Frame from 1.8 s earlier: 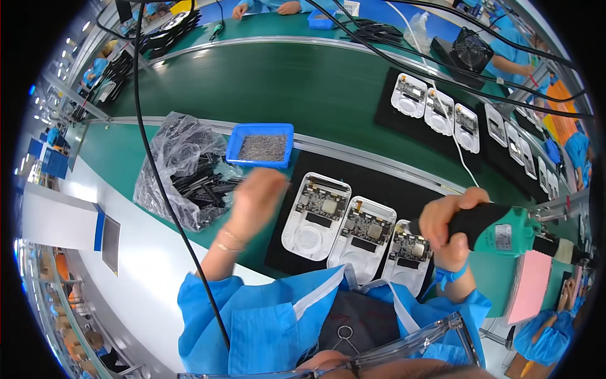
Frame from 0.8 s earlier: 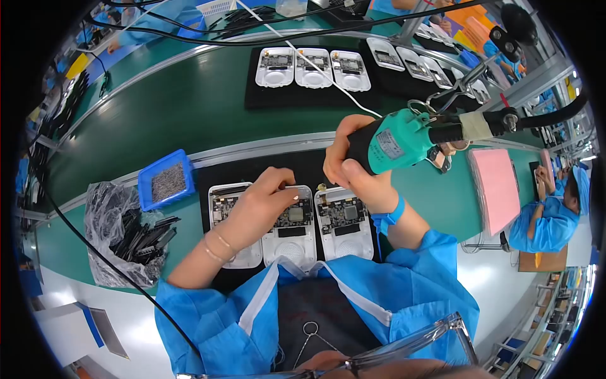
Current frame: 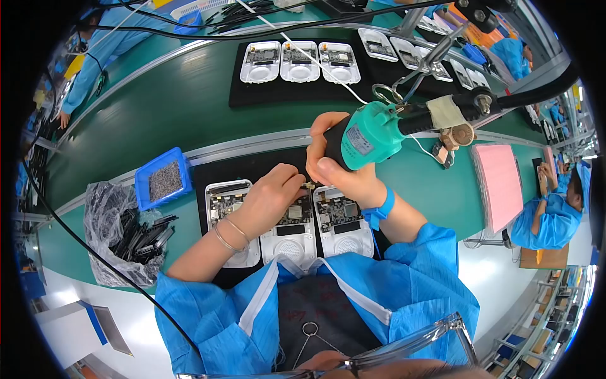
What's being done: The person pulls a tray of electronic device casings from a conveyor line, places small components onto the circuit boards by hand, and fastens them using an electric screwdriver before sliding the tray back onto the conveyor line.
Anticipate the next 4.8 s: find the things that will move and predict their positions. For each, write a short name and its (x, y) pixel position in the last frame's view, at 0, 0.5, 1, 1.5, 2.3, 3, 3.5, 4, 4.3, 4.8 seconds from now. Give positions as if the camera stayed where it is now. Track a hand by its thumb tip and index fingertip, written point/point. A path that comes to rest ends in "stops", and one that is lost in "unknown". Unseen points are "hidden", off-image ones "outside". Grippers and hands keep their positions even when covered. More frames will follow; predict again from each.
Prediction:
green and black electric screwdriver: (362, 138) (340, 136) (443, 159) (429, 159) (398, 187) (454, 170) (458, 165) (452, 159) (471, 166) (469, 158)
thin black plastic strip: (301, 189) (292, 189) (284, 190) stops
thin black plastic strip: hidden hidden hidden hidden hidden (153, 228) (262, 195) (382, 186) (387, 186) (395, 185)
left hand: (302, 195)/(301, 182) (303, 193)/(301, 182) (212, 165)/(207, 157) (164, 170)/(162, 172) (306, 229)/(292, 221) (169, 242)/(165, 237) (234, 203)/(234, 193) (363, 195)/(365, 184) (370, 196)/(372, 185) (364, 194)/(372, 178)
right hand: (314, 165)/(313, 131) (296, 163)/(305, 142) (405, 176)/(398, 130) (392, 176)/(385, 135) (362, 225)/(350, 171) (426, 187)/(418, 146) (419, 178)/(417, 145) (412, 172)/(411, 139) (435, 178)/(429, 143) (435, 169)/(432, 139)

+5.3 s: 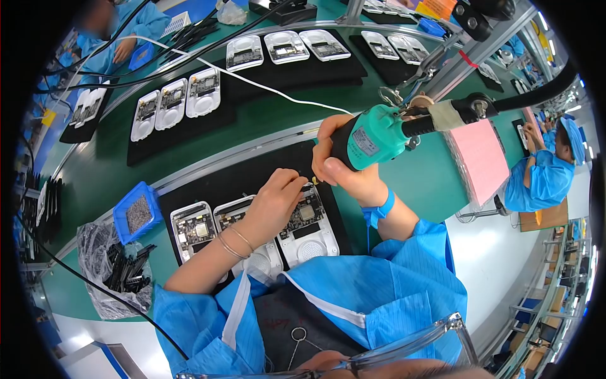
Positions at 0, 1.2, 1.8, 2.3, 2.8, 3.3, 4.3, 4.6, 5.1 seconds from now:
green and black electric screwdriver: (366, 139) (424, 137) (417, 133) (415, 139) (409, 153) (430, 162) (377, 153) (368, 160) (345, 159)
thin black plastic strip: (305, 189) (327, 182) stops
left hand: (301, 197)/(304, 181) (154, 206)/(151, 204) (153, 194)/(152, 191) (159, 191)/(156, 194) (261, 189)/(257, 190) (326, 214)/(326, 205) (335, 247)/(332, 211) stops
right hand: (320, 167)/(319, 138) (384, 161)/(379, 123) (380, 157)/(373, 124) (375, 165)/(369, 131) (368, 183)/(360, 144) (402, 200)/(390, 158) (336, 177)/(336, 148) (328, 184)/(325, 158) (309, 185)/(308, 161)

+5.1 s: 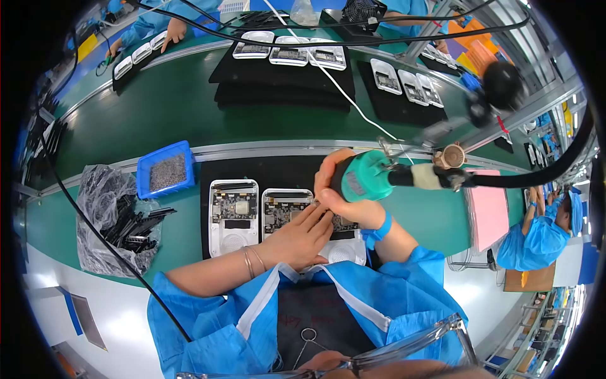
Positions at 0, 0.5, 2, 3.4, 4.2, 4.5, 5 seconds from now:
green and black electric screwdriver: (360, 177) (393, 153) (321, 160) (234, 147) (262, 144) (244, 143) (245, 129)
left hand: (324, 261)/(332, 224) (168, 164)/(164, 167) (260, 215)/(258, 210) (281, 251)/(278, 217) (160, 175)/(159, 174) (158, 166)/(157, 167) (222, 206)/(220, 200)
right hand: (318, 194)/(323, 169) (340, 174)/(343, 140) (260, 202)/(253, 162) (215, 179)/(220, 166) (225, 184)/(224, 157) (212, 183)/(212, 157) (192, 175)/(195, 145)

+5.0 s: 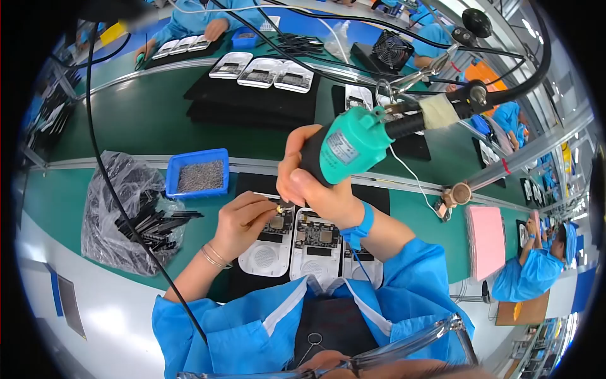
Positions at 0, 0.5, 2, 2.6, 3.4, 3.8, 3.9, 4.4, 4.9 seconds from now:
green and black electric screwdriver: (343, 147) (340, 149) (296, 142) (474, 183) (511, 249) (501, 238) (497, 232) (503, 232) (512, 245)
black tray with three white casings: (314, 237) (314, 237) (314, 237) (310, 232) (247, 178) (206, 63) (211, 66) (231, 67) (231, 67)
left hand: (270, 214)/(271, 207) (270, 218)/(270, 212) (270, 243)/(267, 215) (255, 292)/(254, 288) (196, 206)/(200, 210) (172, 93)/(176, 94) (178, 89)/(182, 91) (167, 106)/(178, 108) (397, 170)/(392, 153)
right hand: (289, 173)/(291, 149) (288, 177)/(290, 149) (249, 174)/(255, 151) (463, 181)/(452, 161) (504, 249)/(505, 221) (490, 237)/(487, 214) (486, 231)/(484, 210) (490, 230)/(489, 207) (498, 245)/(498, 221)

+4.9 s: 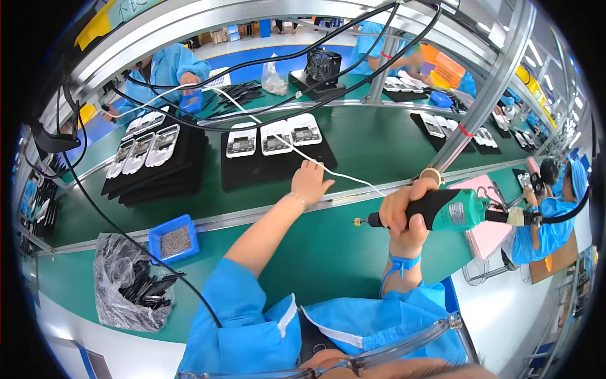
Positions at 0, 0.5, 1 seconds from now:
green and black electric screwdriver: (445, 210) (457, 211) (425, 200)
black tray with three white casings: (276, 148) (276, 150) (290, 222)
left hand: (332, 181)/(322, 167) (329, 173)/(327, 170) (239, 287)/(246, 269)
right hand: (417, 220)/(416, 190) (432, 221)/(428, 193) (389, 217)/(390, 189)

